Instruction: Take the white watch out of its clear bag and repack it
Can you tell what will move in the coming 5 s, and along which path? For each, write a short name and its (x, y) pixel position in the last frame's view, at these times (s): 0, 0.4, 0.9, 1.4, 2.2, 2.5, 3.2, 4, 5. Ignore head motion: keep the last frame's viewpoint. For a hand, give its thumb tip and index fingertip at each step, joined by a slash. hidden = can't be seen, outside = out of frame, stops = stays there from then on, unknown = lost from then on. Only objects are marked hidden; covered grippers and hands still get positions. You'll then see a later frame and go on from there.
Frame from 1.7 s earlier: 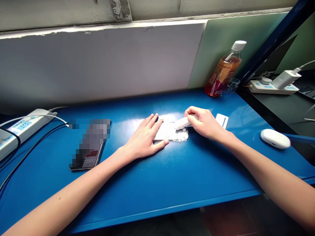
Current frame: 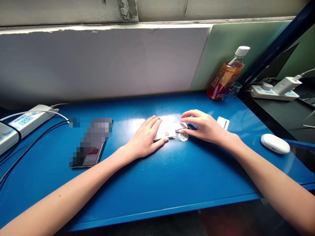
left hand: (168, 140)/(163, 122) (168, 141)/(164, 122) (167, 140)/(169, 123) (167, 138)/(167, 121) (168, 140)/(166, 122) (168, 139)/(166, 122) (168, 139)/(167, 122) (169, 140)/(163, 122) (169, 146)/(163, 113)
right hand: (182, 129)/(179, 125) (186, 132)/(179, 125) (184, 138)/(171, 121) (185, 129)/(176, 121) (180, 136)/(173, 131) (180, 137)/(172, 130) (175, 144)/(169, 129) (184, 125)/(174, 120) (189, 115)/(188, 117)

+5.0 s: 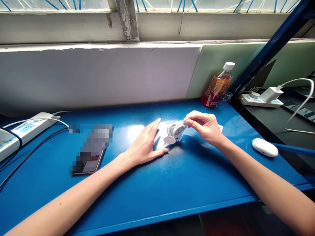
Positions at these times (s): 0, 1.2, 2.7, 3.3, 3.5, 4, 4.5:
clear plastic bag with white label: (171, 133) (173, 139) stops
white wristwatch: (176, 129) (173, 138) stops
left hand: (168, 151)/(162, 120) (168, 156)/(166, 132) (169, 157)/(165, 128) stops
right hand: (185, 122)/(185, 123) (180, 144)/(174, 128) (181, 153)/(173, 125) stops

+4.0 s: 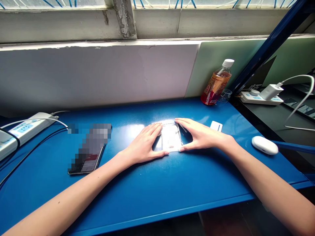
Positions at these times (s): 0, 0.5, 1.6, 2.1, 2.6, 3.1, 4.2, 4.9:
left hand: (169, 155)/(165, 127) (168, 155)/(164, 126) (164, 146)/(161, 126) (165, 148)/(160, 127) (165, 148)/(160, 128) (164, 149)/(161, 126) (161, 142)/(160, 122) (165, 146)/(160, 125)
right hand: (181, 151)/(174, 121) (181, 150)/(173, 123) (181, 142)/(176, 124) (183, 145)/(177, 127) (183, 146)/(178, 129) (182, 145)/(177, 128) (182, 124)/(178, 125) (179, 125)/(176, 125)

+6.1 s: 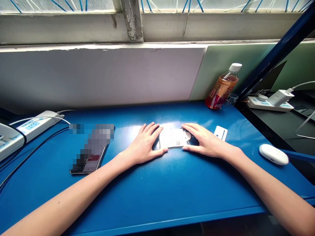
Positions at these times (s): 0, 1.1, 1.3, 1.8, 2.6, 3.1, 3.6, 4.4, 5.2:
right hand: (184, 149)/(180, 127) (184, 149)/(181, 127) (183, 150)/(181, 128) (186, 140)/(180, 130) (188, 138)/(179, 133) (192, 135)/(185, 130) (189, 133)/(185, 133) (185, 140)/(182, 138) (196, 135)/(192, 132)

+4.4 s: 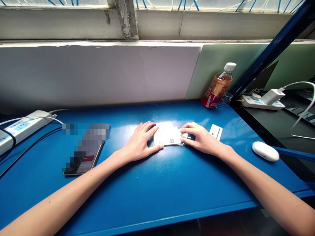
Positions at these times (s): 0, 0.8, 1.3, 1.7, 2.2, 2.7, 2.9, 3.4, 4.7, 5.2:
clear plastic bag with white label: (168, 136) (167, 135) (169, 137) (168, 137) (169, 137) (169, 137) (168, 137) (168, 135) (159, 127) (159, 127)
white wristwatch: hidden (185, 133) (184, 136) (184, 136) (186, 138) (186, 136) (185, 135) (186, 127) (187, 128) (194, 123)
left hand: (164, 147)/(161, 130) (163, 146)/(160, 128) (163, 148)/(161, 129) (163, 148)/(160, 129) (163, 148)/(161, 130) (163, 148)/(160, 130) (163, 147)/(160, 130) (162, 146)/(159, 129) (181, 137)/(182, 128) (194, 138)/(194, 139)
right hand: (181, 138)/(178, 137) (192, 134)/(188, 131) (184, 142)/(179, 130) (183, 143)/(179, 132) (186, 144)/(184, 136) (185, 145)/(180, 133) (183, 142)/(179, 135) (194, 129)/(189, 125) (190, 132)/(188, 125) (194, 121)/(194, 121)

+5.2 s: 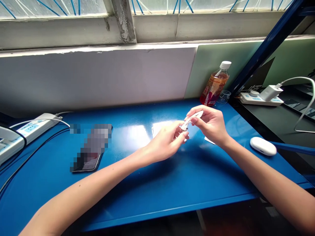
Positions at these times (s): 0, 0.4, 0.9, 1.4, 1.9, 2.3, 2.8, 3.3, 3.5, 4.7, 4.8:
white wristwatch: (190, 120) (172, 99) (175, 106) (174, 109) (175, 109) (174, 110) (175, 109) (175, 107) (174, 106) (177, 110) (177, 110)
left hand: (191, 134)/(191, 135) (175, 110)/(181, 117) (180, 124)/(190, 129) (179, 127)/(187, 132) (180, 128)/(189, 135) (183, 131)/(191, 136) (181, 131)/(190, 135) (182, 127)/(186, 133) (182, 124)/(181, 133) (185, 132)/(191, 134) (185, 131)/(191, 134)
right hand: (190, 118)/(190, 118) (171, 88)/(162, 100) (175, 96)/(162, 102) (173, 100)/(160, 108) (174, 99)/(160, 106) (176, 99)/(159, 108) (177, 98)/(160, 107) (176, 100)/(162, 103) (176, 98)/(165, 101) (171, 108)/(162, 105) (172, 108)/(162, 104)

